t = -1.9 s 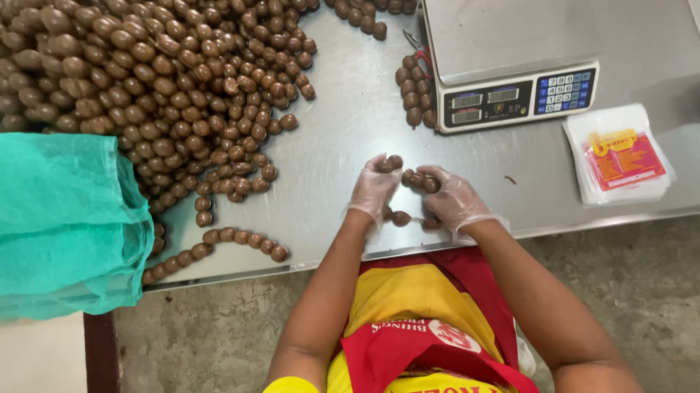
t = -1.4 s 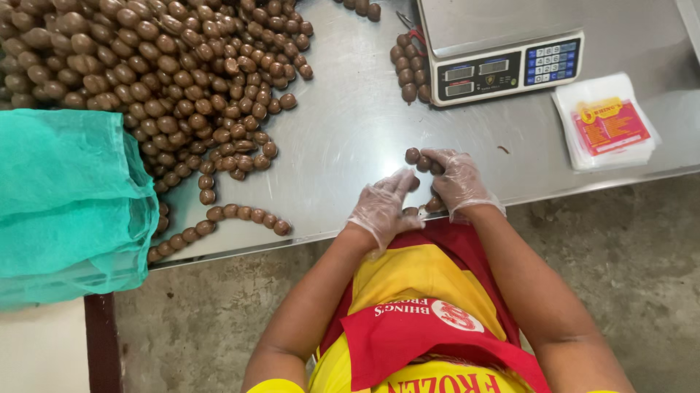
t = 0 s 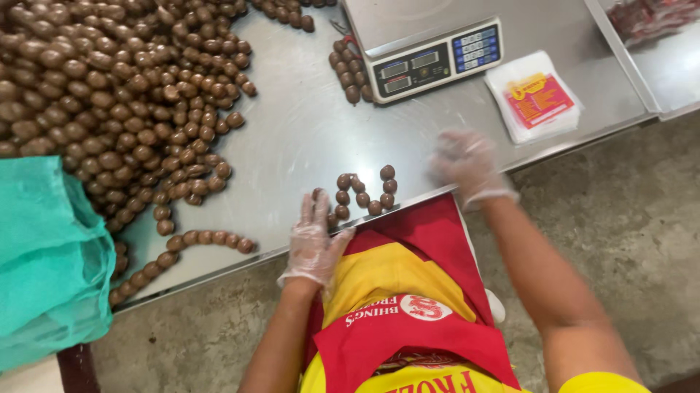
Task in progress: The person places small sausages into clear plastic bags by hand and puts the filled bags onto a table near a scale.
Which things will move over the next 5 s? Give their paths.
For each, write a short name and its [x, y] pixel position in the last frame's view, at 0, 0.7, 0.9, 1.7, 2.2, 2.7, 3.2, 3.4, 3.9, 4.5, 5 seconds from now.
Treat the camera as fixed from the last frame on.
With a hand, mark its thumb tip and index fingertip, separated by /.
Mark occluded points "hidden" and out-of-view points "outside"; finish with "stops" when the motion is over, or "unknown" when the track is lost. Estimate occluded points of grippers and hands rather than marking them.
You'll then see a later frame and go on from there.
clear plastic bag with red and yellow label: [534, 98] [526, 90] [524, 88] [461, 135] [400, 148] [391, 162] [418, 176] [395, 153] [386, 160] [328, 199] [347, 163]
left hand: [352, 235]/[322, 193] [336, 202]/[309, 170] [338, 196]/[310, 165] [460, 162]/[440, 100] [390, 159]/[390, 158] [398, 188]/[345, 142] [384, 190]/[393, 170] [387, 195]/[396, 178] [359, 185]/[363, 173] [307, 208]/[314, 199] [340, 181]/[341, 185]
right hand: [435, 161]/[441, 140] [524, 116]/[534, 105] [532, 105]/[538, 101] [454, 136]/[461, 127] [395, 197]/[403, 197] [395, 189]/[393, 188] [393, 197]/[396, 209] [425, 170]/[423, 170] [416, 171]/[423, 168] [343, 195]/[351, 203] [364, 175]/[373, 169]

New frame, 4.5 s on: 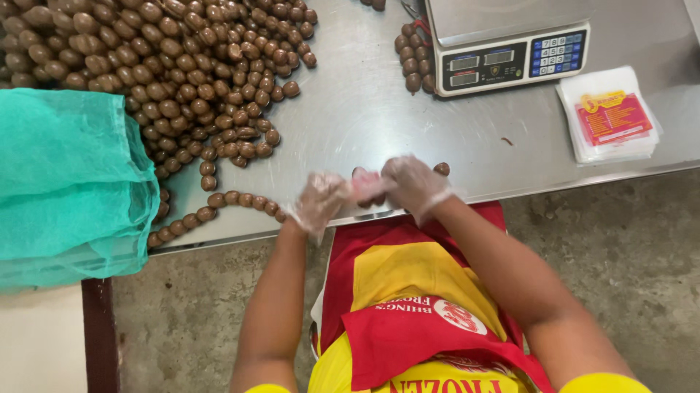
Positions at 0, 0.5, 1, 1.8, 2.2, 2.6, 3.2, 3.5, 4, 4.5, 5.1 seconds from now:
string of small brown sausages: [377, 194] [377, 194] [422, 168] [422, 187] [412, 188] [413, 193] [400, 194] [393, 191] [399, 192] [402, 183] [402, 171]
clear plastic bag with red and yellow label: [366, 187] [393, 153] [413, 149] [412, 158] [402, 161] [401, 163] [396, 166] [396, 166] [394, 172] stops
left hand: [345, 192]/[352, 185] [385, 170]/[384, 175] [399, 147]/[399, 151] [414, 185]/[401, 171] [401, 176]/[388, 170] [403, 183]/[383, 166] [401, 198]/[388, 164] [398, 217]/[400, 174] [398, 214]/[402, 177] [400, 209]/[403, 174] [395, 197]/[402, 170]
right hand: [383, 185]/[390, 194] [408, 168]/[418, 163] [428, 183]/[425, 171] [419, 174]/[423, 169] [405, 199]/[414, 180] [403, 203]/[417, 185] [405, 197]/[422, 183] [405, 182]/[421, 176] [404, 217]/[401, 179] [403, 204]/[398, 181] [408, 200]/[402, 187]

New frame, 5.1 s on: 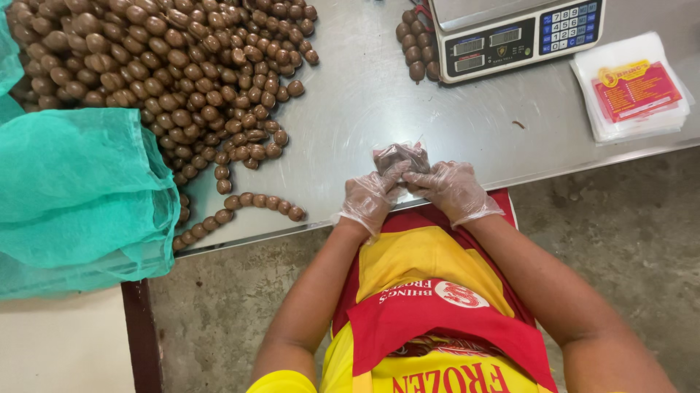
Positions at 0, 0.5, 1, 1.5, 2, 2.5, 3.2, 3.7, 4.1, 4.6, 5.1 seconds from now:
string of small brown sausages: [400, 164] [401, 159] [402, 150] [398, 150] [407, 147] [412, 177] [408, 176] hidden hidden hidden hidden
clear plastic bag with red and yellow label: [400, 165] [401, 162] [402, 154] [398, 156] [406, 152] [412, 177] [408, 172] [406, 200] [401, 210] [414, 205] [417, 207]
left hand: [400, 190]/[406, 162] [397, 178]/[390, 154] [418, 171]/[431, 159] [389, 180]/[384, 165] [376, 167]/[382, 167] [383, 177]/[394, 173] [411, 188]/[404, 156] [395, 204]/[403, 195] [386, 205]/[379, 218] [412, 226]/[412, 197] [418, 221]/[415, 189]
right hand: [415, 191]/[407, 179] [423, 181]/[427, 181] [420, 185]/[424, 185] [416, 178]/[421, 174] [417, 175]/[420, 179] [434, 162]/[434, 159] [447, 154]/[460, 146] [412, 196]/[415, 185] [410, 205]/[416, 202] [415, 196]/[398, 167] [407, 189]/[405, 161]

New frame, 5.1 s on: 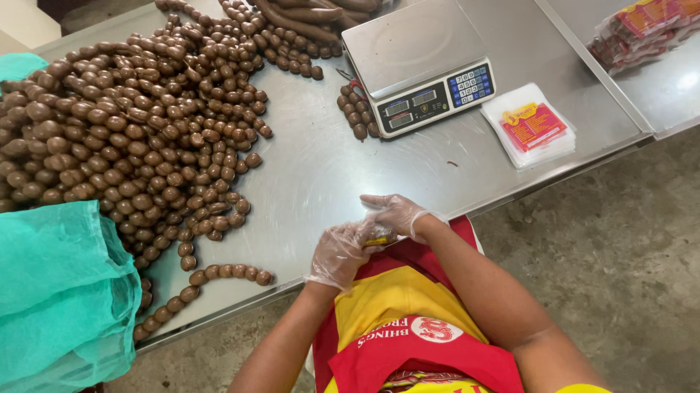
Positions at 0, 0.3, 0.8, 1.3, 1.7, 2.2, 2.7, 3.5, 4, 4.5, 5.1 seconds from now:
string of small brown sausages: hidden [354, 207] [438, 172] [636, 47] [623, 13] hidden hidden hidden hidden hidden hidden
clear plastic bag with red and yellow label: [377, 235] [353, 205] [436, 170] [636, 45] [624, 12] hidden hidden hidden hidden hidden hidden
string of small brown sausages: hidden hidden hidden hidden hidden hidden hidden [318, 229] [344, 137] [353, 10] [407, 41]
curved chain of small brown sausages: hidden hidden hidden hidden hidden hidden hidden [284, 187] [300, 155] [289, 166] [289, 166]
left hand: [380, 247]/[371, 218] [356, 211]/[343, 197] [422, 176]/[409, 153] [432, 180]/[431, 180] [432, 165]/[432, 155] [381, 175]/[379, 171] [234, 175]/[218, 176] [316, 239]/[317, 228] [299, 189]/[285, 171] [305, 233]/[300, 221] [303, 227]/[297, 218]
right hand: [366, 220]/[361, 196] [391, 186]/[389, 183] [439, 154]/[432, 153] [678, 25]/[654, 24] [684, 3]/[672, 4] [567, 88]/[565, 95] [425, 189]/[428, 189] [290, 208]/[297, 217] [328, 106]/[327, 120] outside [459, 12]/[468, 12]

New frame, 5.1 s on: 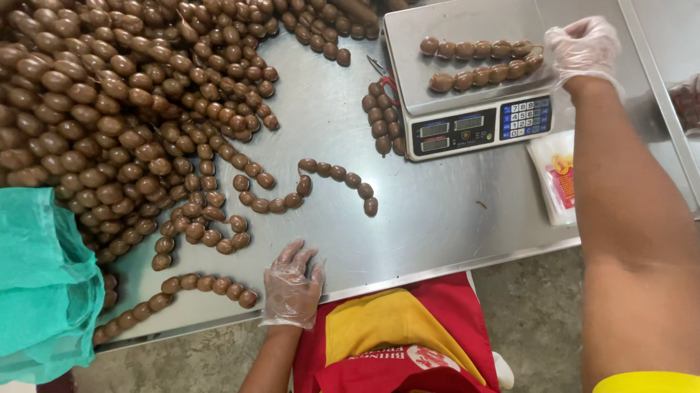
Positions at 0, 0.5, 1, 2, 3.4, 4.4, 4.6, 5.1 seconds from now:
string of small brown sausages: [483, 66] [483, 66] [457, 78] [393, 282] [379, 292] stops
clear plastic bag with red and yellow label: [558, 178] [558, 178] [558, 178] [558, 178] [558, 178] [577, 188] [520, 212] [428, 226]
left hand: [319, 266]/[313, 253] [319, 262]/[314, 248] [330, 259]/[327, 246] [369, 299]/[367, 259] [380, 311]/[351, 266] [377, 276]/[351, 249] [465, 275]/[447, 221] [422, 239]/[419, 238]
right hand: [554, 40]/[564, 41] [551, 32]/[550, 34] [466, 80]/[461, 73] [412, 264]/[398, 253] [437, 278]/[445, 245] [600, 182]/[607, 182] [529, 214]/[545, 210] [435, 284]/[427, 271]

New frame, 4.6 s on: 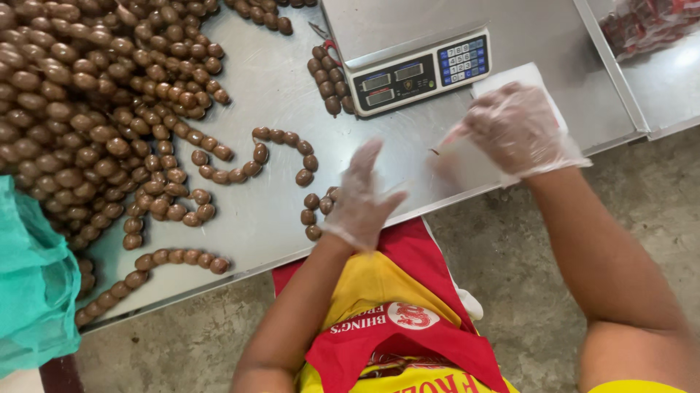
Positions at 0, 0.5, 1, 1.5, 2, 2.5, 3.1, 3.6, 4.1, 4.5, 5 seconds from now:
string of small brown sausages: [319, 211] [319, 211] [319, 211] [319, 211] [319, 211] [319, 211] [334, 226] [346, 234] [329, 238] [329, 225] [333, 224]
clear plastic bag with red and yellow label: [457, 136] [380, 168] [371, 192] [340, 191] [336, 247] [323, 186] [335, 184] [341, 191] [334, 197] [328, 194] [336, 197]
left hand: [403, 192]/[380, 144] [374, 178]/[374, 181] [344, 220]/[350, 203] [321, 218]/[323, 202] [307, 254]/[308, 255] [301, 212]/[315, 193] [326, 185]/[312, 183] [328, 231]/[330, 203] [324, 213]/[316, 202] [329, 218]/[307, 210] [328, 242]/[332, 204]
right hand: [459, 131]/[473, 126] [384, 211]/[379, 204] [359, 201]/[359, 201] [353, 196]/[355, 201] [354, 262]/[354, 264] [326, 186]/[338, 186] [357, 211]/[345, 203] [345, 202]/[357, 203] [331, 234]/[339, 209] [330, 208]/[346, 199] [349, 245]/[342, 204]

